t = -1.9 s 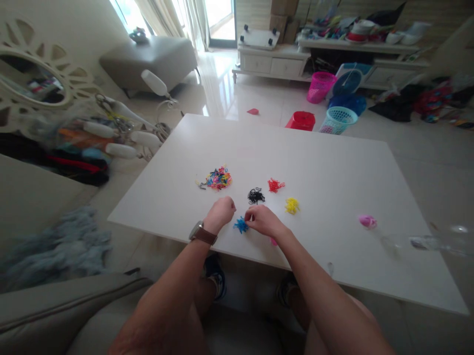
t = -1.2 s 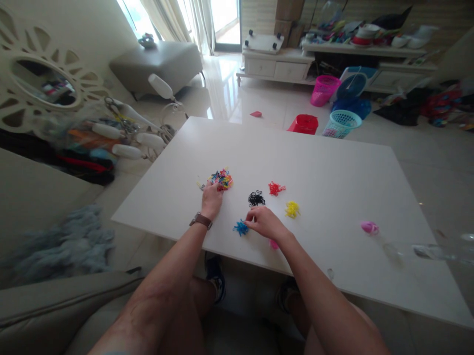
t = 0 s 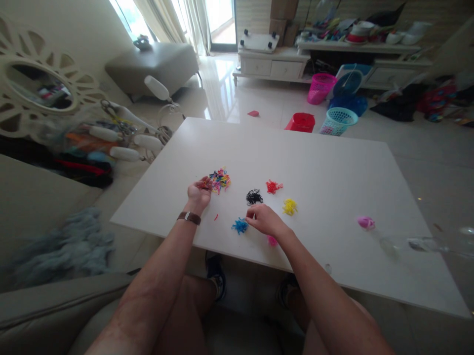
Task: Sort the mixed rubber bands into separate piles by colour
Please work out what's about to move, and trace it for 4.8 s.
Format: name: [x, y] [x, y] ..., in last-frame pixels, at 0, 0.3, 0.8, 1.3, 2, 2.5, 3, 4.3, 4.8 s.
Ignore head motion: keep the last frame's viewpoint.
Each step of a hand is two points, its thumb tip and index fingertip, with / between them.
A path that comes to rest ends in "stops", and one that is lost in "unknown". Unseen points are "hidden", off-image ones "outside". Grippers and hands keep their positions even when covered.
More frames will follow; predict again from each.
red rubber band: [216, 217] [216, 217] [218, 217] [242, 196] [250, 196] [274, 189] hidden hidden hidden
handful of mixed rubber bands: [205, 185] hidden hidden hidden hidden hidden [243, 200] stops
left hand: [205, 183]/[205, 178] [210, 180]/[203, 187] [219, 218]/[213, 213] [243, 193]/[238, 197] [252, 192]/[240, 198] [245, 193]/[245, 194] [239, 188]/[251, 187] [248, 193]/[254, 190] [245, 194]/[253, 189]
right hand: [247, 218]/[248, 223] [248, 218]/[249, 223] [248, 219]/[250, 224] [246, 206]/[247, 206] [250, 198]/[249, 199] [273, 187]/[272, 190] [274, 182]/[272, 187] [257, 191]/[255, 193] [276, 186]/[277, 187]

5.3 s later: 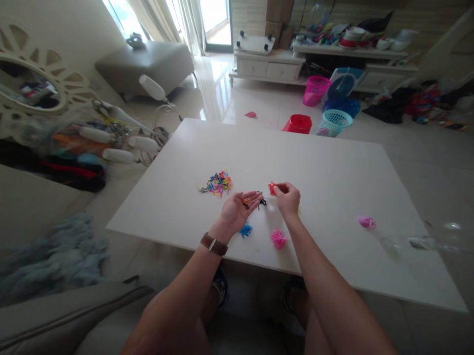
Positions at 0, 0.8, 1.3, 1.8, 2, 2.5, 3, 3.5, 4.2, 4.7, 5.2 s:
yellow rubber band: hidden [253, 200] [266, 188] [298, 198] [297, 200] hidden hidden hidden hidden hidden hidden
left hand: [245, 194]/[255, 190] [251, 199]/[253, 197] [253, 199]/[255, 194] [252, 198]/[255, 195] [252, 198]/[254, 194] [254, 199]/[259, 195] [260, 206]/[265, 201] [252, 203]/[256, 195] [252, 203]/[256, 195] [251, 203]/[255, 195] [252, 198]/[260, 197]
right hand: [275, 186]/[275, 186] [254, 200]/[251, 198] [265, 189]/[264, 189] [297, 197]/[298, 197] [297, 202]/[296, 202] [287, 196]/[286, 196] [266, 202]/[262, 202] [281, 223]/[282, 221] [289, 230]/[288, 228] [298, 210]/[290, 200] [281, 196]/[278, 194]

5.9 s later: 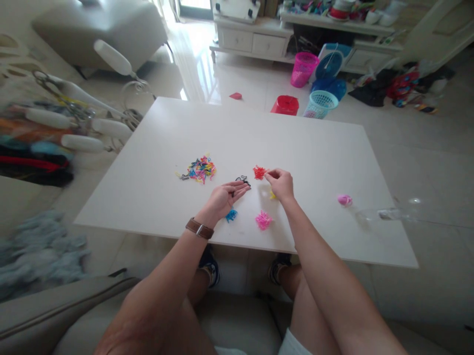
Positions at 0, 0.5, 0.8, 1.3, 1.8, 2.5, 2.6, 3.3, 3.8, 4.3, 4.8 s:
handful of mixed rubber bands: hidden hidden hidden hidden hidden hidden hidden [193, 171] [185, 173] [207, 174] [239, 188]
left hand: [238, 191]/[243, 181] [232, 183]/[237, 180] [231, 186]/[235, 177] [235, 183]/[234, 177] [228, 179]/[225, 174] [200, 175]/[196, 168] [202, 179]/[200, 169] [199, 171]/[198, 171] [185, 168]/[181, 167] [203, 167]/[210, 161] [241, 184]/[248, 178]
right hand: [264, 174]/[265, 176] [263, 169]/[265, 171] [245, 171]/[247, 173] [235, 189]/[233, 190] [246, 180]/[245, 184] [245, 189]/[245, 191] [246, 189]/[246, 191] [256, 189]/[254, 191] [253, 190]/[251, 192] [250, 187]/[249, 191] [245, 191]/[244, 194]

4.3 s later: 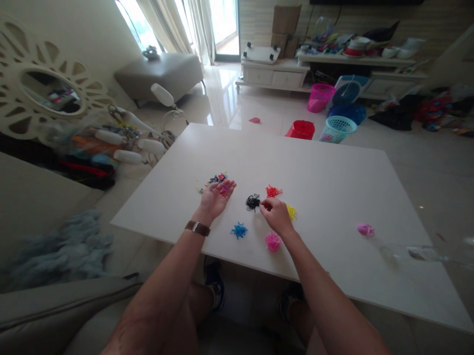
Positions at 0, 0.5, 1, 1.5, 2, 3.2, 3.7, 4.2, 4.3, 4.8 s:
handful of mixed rubber bands: [223, 190] [251, 206] [250, 208] [258, 215] [263, 219] [262, 214] stops
pink rubber band: hidden [256, 208] [276, 209] [281, 242] hidden hidden hidden hidden hidden hidden
left hand: [220, 184]/[227, 178] [253, 202]/[260, 197] [251, 206]/[252, 198] [258, 210]/[260, 204] [263, 212]/[269, 209] [263, 210]/[264, 207] [263, 207]/[263, 206] stops
right hand: [262, 205]/[260, 209] [256, 209]/[255, 212] [278, 211]/[279, 215] [289, 247]/[287, 250] [274, 218]/[272, 217] [270, 207]/[268, 209] [285, 240]/[282, 240] [276, 217]/[278, 218] [272, 208]/[274, 208] [267, 208]/[269, 211]

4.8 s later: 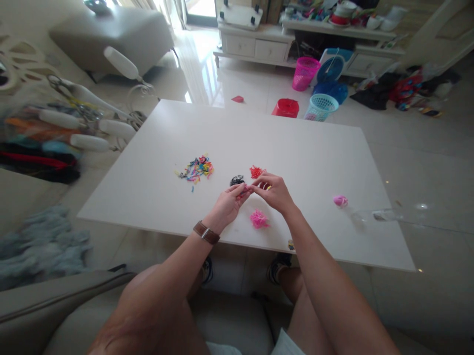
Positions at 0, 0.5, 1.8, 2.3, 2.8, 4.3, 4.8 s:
handful of mixed rubber bands: [244, 192] [243, 195] [245, 192] [245, 195] [249, 198] [245, 191] [223, 182]
blue rubber band: hidden hidden hidden hidden hidden [253, 185] [235, 200]
left hand: [245, 184]/[246, 185] [245, 183]/[246, 185] [248, 187]/[248, 185] [246, 194]/[249, 188] [250, 193]/[254, 191] [247, 194]/[248, 184] [227, 182]/[223, 169]
right hand: [249, 186]/[252, 189] [268, 210]/[268, 211] [251, 186]/[253, 189] [264, 193]/[264, 195] [274, 216]/[270, 218] [258, 185]/[254, 186] [239, 201]/[235, 203]

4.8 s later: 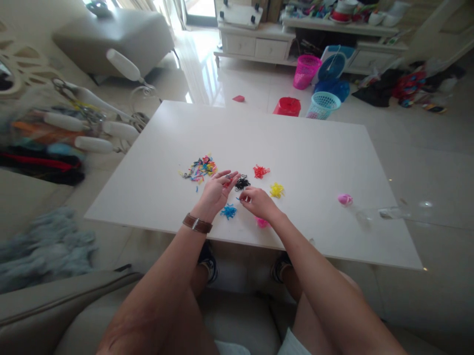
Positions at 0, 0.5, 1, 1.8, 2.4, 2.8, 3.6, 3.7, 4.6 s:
handful of mixed rubber bands: [227, 181] [223, 181] [236, 183] [226, 181] [226, 183] [231, 187] [238, 186] [234, 184] [249, 193]
blue rubber band: [239, 199] [230, 205] hidden hidden hidden hidden hidden hidden hidden
left hand: [231, 182]/[228, 169] [228, 183]/[225, 169] [238, 189]/[237, 176] [227, 176]/[226, 169] [225, 174]/[227, 170] [232, 178]/[235, 175] [240, 187]/[239, 174] [237, 184]/[234, 174] [251, 185]/[251, 182]
right hand: [243, 201]/[239, 203] [232, 205]/[229, 207] [242, 180]/[238, 177] [238, 200]/[234, 200] [240, 181]/[238, 182] [230, 192]/[226, 191] [253, 180]/[252, 182] [258, 192]/[258, 194] [263, 188]/[264, 190]

